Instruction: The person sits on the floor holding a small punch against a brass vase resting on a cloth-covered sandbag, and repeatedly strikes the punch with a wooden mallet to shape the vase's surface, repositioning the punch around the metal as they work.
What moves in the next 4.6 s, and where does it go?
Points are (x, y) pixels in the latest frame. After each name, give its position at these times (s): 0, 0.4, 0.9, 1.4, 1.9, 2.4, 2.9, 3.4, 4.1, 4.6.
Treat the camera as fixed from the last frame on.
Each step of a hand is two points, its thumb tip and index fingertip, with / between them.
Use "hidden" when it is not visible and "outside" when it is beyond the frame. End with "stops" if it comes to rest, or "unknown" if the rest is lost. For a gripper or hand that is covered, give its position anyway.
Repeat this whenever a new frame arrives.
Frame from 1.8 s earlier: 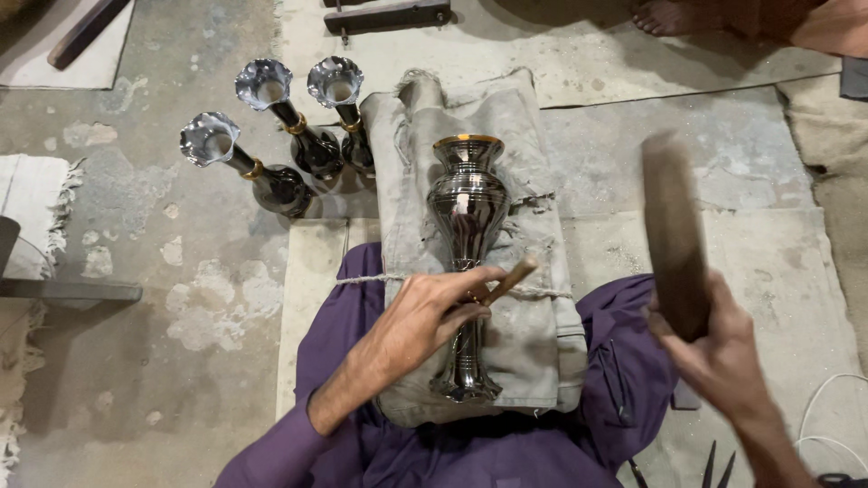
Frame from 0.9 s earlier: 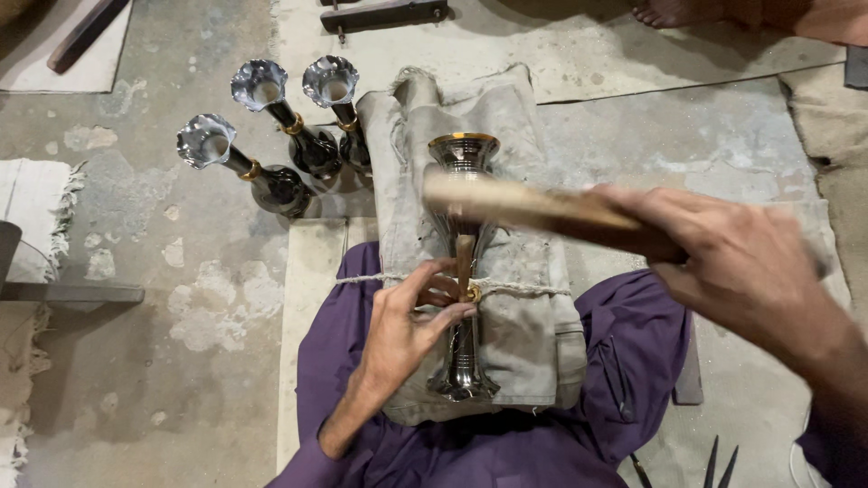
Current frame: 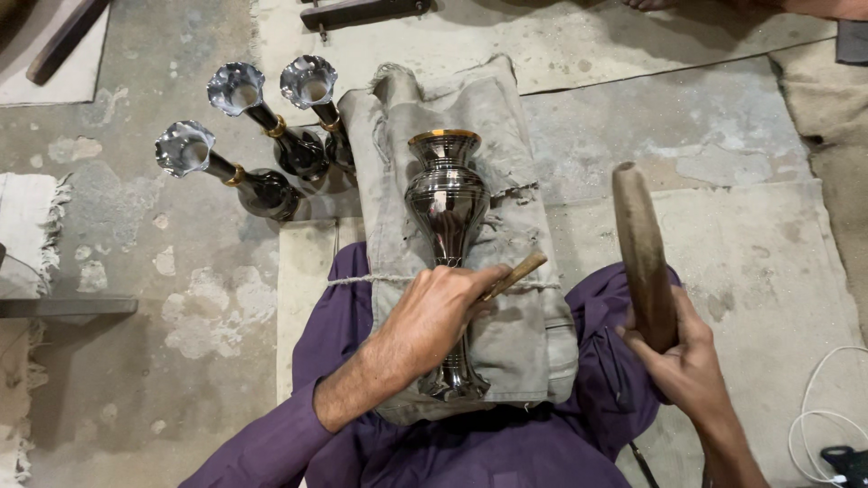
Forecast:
wooden mallet stick: (646, 264) (608, 298) (627, 314) (675, 307) (691, 357) (634, 365) (676, 332) (682, 264) (648, 253) (601, 208)
small wooden-handled punch: (514, 277) (521, 280) (524, 284) (529, 299) (541, 324) (537, 346) (545, 324) (513, 285) (510, 286) (477, 270)
left hand: (480, 302)/(504, 269) (471, 296)/(509, 272) (480, 294)/(516, 274) (488, 319)/(524, 283) (489, 317)/(537, 302) (488, 311)/(539, 323) (490, 326)/(527, 307) (489, 319)/(506, 269) (491, 322)/(503, 275) (484, 312)/(471, 265)
right hand: (621, 333)/(632, 291) (626, 348)/(634, 304) (621, 355)/(630, 310) (628, 368)/(638, 333) (640, 374)/(666, 344) (663, 368)/(681, 351) (684, 358)/(707, 327) (715, 330)/(724, 256) (729, 285)/(691, 210) (676, 218)/(608, 159)

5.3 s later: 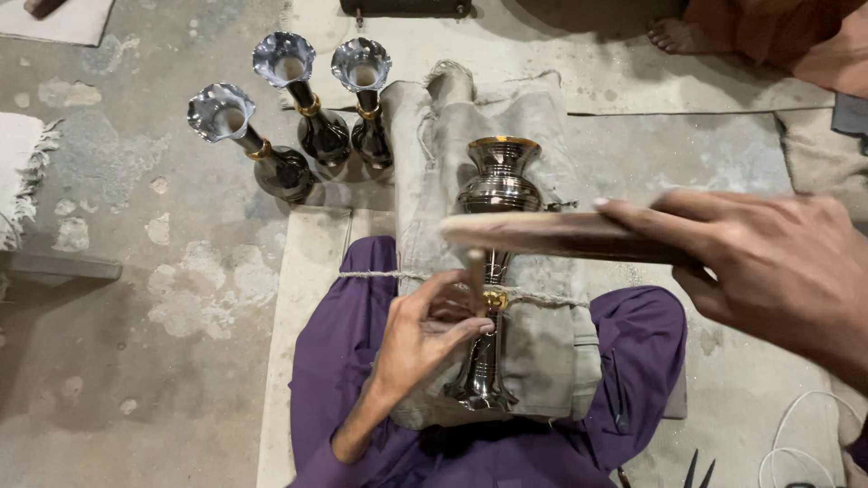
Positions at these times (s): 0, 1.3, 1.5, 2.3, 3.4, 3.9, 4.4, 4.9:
wooden mallet stick: (604, 237) (631, 314) (630, 316) (514, 370) (662, 307) (638, 320) (661, 351) (673, 370)
small wooden-handled punch: (477, 282) (537, 303) (537, 305) (418, 290) (529, 299) (529, 300) (541, 319) (549, 332)
left hand: (487, 325)/(472, 272) (507, 337)/(528, 291) (508, 337)/(530, 292) (451, 322)/(428, 282) (501, 330)/(525, 287) (500, 329)/(524, 287) (497, 337)/(542, 301) (503, 341)/(543, 320)
right hand: (664, 263)/(616, 199) (661, 363)/(671, 307) (659, 358)/(673, 312) (519, 423)/(525, 372) (594, 365)/(613, 341) (615, 376)/(643, 330) (634, 393)/(666, 349) (634, 409)/(668, 360)

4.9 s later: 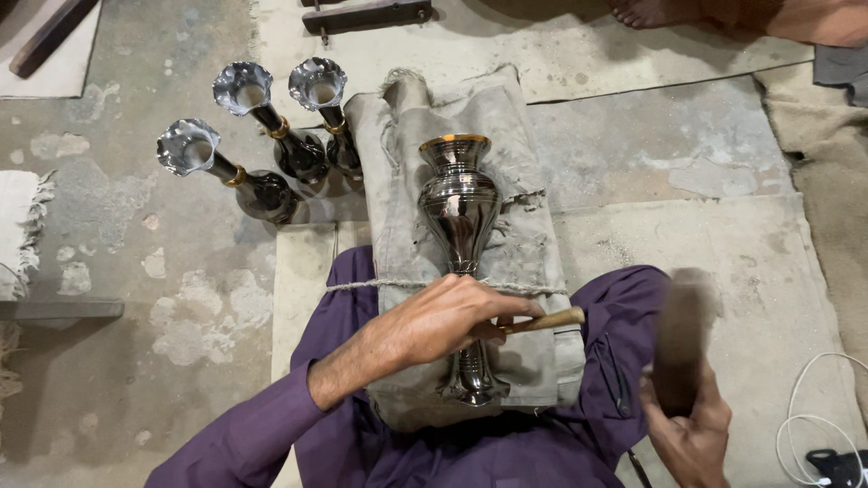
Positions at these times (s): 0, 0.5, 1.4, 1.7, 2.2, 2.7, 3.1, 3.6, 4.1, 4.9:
wooden mallet stick: (681, 346) (649, 379) (716, 297) (708, 235) (605, 218) (622, 226) (608, 300) (652, 306) (639, 315) (698, 306)
small wooden-handled punch: (544, 321) (550, 352) (529, 310) (508, 293) (468, 286) (483, 291) (521, 297) (522, 294) (531, 304) (534, 313)
left hand: (499, 335)/(537, 310) (501, 344)/(542, 331) (498, 339)/(525, 297) (495, 331)/(501, 279) (480, 324)/(469, 280) (486, 332)/(476, 282) (498, 331)/(510, 283) (501, 328)/(514, 278) (507, 335)/(526, 287) (509, 343)/(529, 296)
right hand: (646, 390)/(674, 337) (637, 392)/(660, 367) (691, 352)/(707, 293) (687, 306)/(717, 239) (669, 265)/(636, 209) (662, 285)/(625, 210) (627, 332)/(613, 273) (656, 339)/(666, 280) (666, 356)/(676, 299) (673, 366)/(686, 312)

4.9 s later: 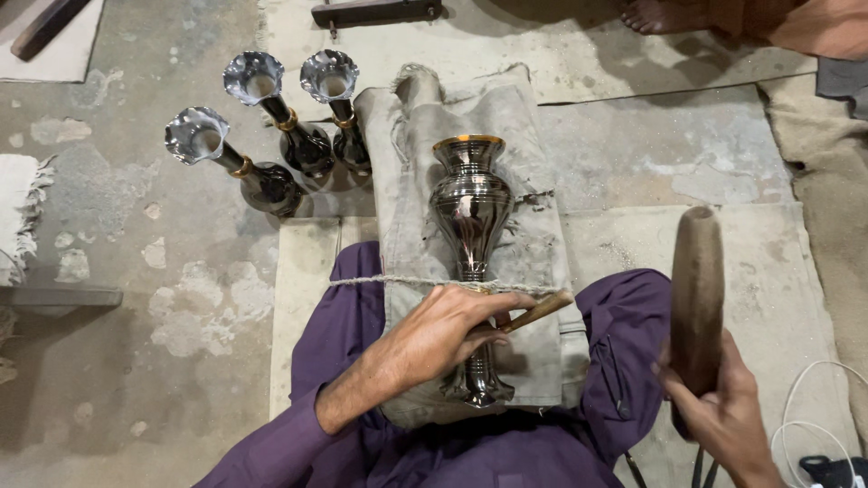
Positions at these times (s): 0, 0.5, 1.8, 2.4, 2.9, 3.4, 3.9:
wooden mallet stick: (696, 312) (680, 339) (665, 393) (659, 361) (724, 284) (639, 249) (589, 224)
small wooden-handled punch: (536, 313) (545, 319) (542, 365) (537, 349) (518, 318) (502, 309) (474, 299)
left hand: (509, 343)/(531, 297) (505, 349)/(536, 306) (493, 358)/(540, 344) (489, 360)/(534, 329) (501, 351)/(513, 308) (498, 346)/(495, 299) (495, 339)/(475, 296)
right hand: (669, 370)/(683, 317) (676, 381)/(694, 324) (704, 393)/(709, 376) (709, 366)/(713, 336) (737, 329)/(758, 257) (722, 281)/(676, 217) (658, 227)/(579, 177)

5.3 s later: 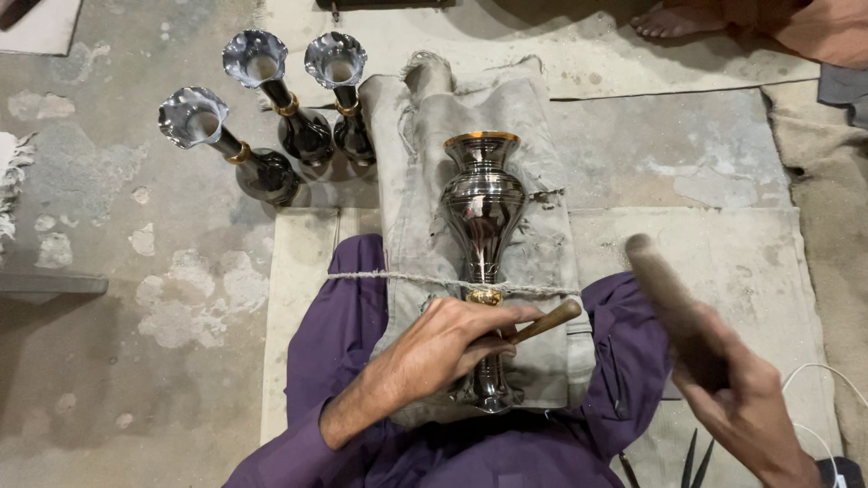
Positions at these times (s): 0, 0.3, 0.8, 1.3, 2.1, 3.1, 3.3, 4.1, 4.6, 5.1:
wooden mallet stick: (681, 314) (640, 332) (732, 336) (649, 389) (756, 408) (686, 251) (650, 286) (581, 208) (596, 241) (629, 297)
small wooden-handled punch: (544, 323) (542, 328) (546, 346) (540, 373) (552, 376) (510, 322) (517, 326) (464, 312) (477, 311) (520, 321)
left hand: (509, 356)/(536, 311) (508, 356)/(533, 312) (502, 365)/(539, 331) (484, 360)/(554, 350) (487, 371)/(543, 354) (495, 358)/(505, 309) (500, 360)/(508, 314) (483, 345)/(467, 310) (494, 347)/(480, 293) (500, 359)/(514, 309)
right hand: (677, 366)/(693, 306) (680, 374)/(688, 321) (696, 372)/(719, 338) (705, 386)/(716, 355) (711, 382)/(727, 346) (720, 332)/(699, 250) (743, 318)/(702, 251) (657, 241)/(613, 201) (663, 262)/(605, 213) (653, 333)/(634, 270)

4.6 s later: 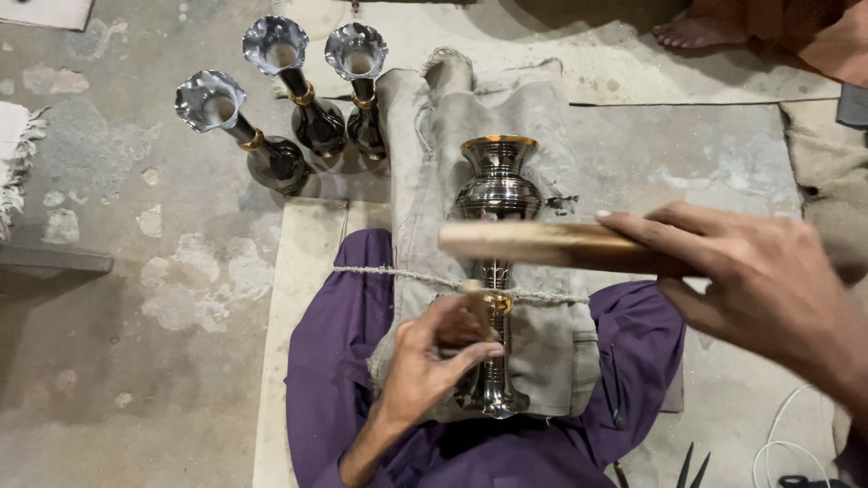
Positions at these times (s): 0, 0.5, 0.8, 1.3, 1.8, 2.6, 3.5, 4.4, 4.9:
wooden mallet stick: (604, 249) (632, 306) (627, 315) (666, 314) (711, 328) (479, 393) (676, 307) (650, 193) (626, 214)
small wooden-handled punch: (480, 312) (523, 324) (516, 327) (521, 332) (520, 338) (411, 301) (447, 266) (501, 276) (501, 278)
left hand: (495, 349)/(484, 294) (501, 361)/(518, 312) (492, 360)/(511, 312) (496, 359)/(514, 316) (493, 363)/(512, 323) (455, 319)/(415, 287) (465, 310)/(446, 263) (498, 315)/(496, 264) (498, 317)/(493, 267)
right hand: (670, 274)/(616, 221) (654, 344)/(639, 280) (666, 349)/(667, 291) (671, 351)/(675, 298) (694, 357)/(703, 308) (528, 411)/(520, 372) (560, 350)/(576, 330) (685, 275)/(677, 201) (688, 275)/(650, 200)

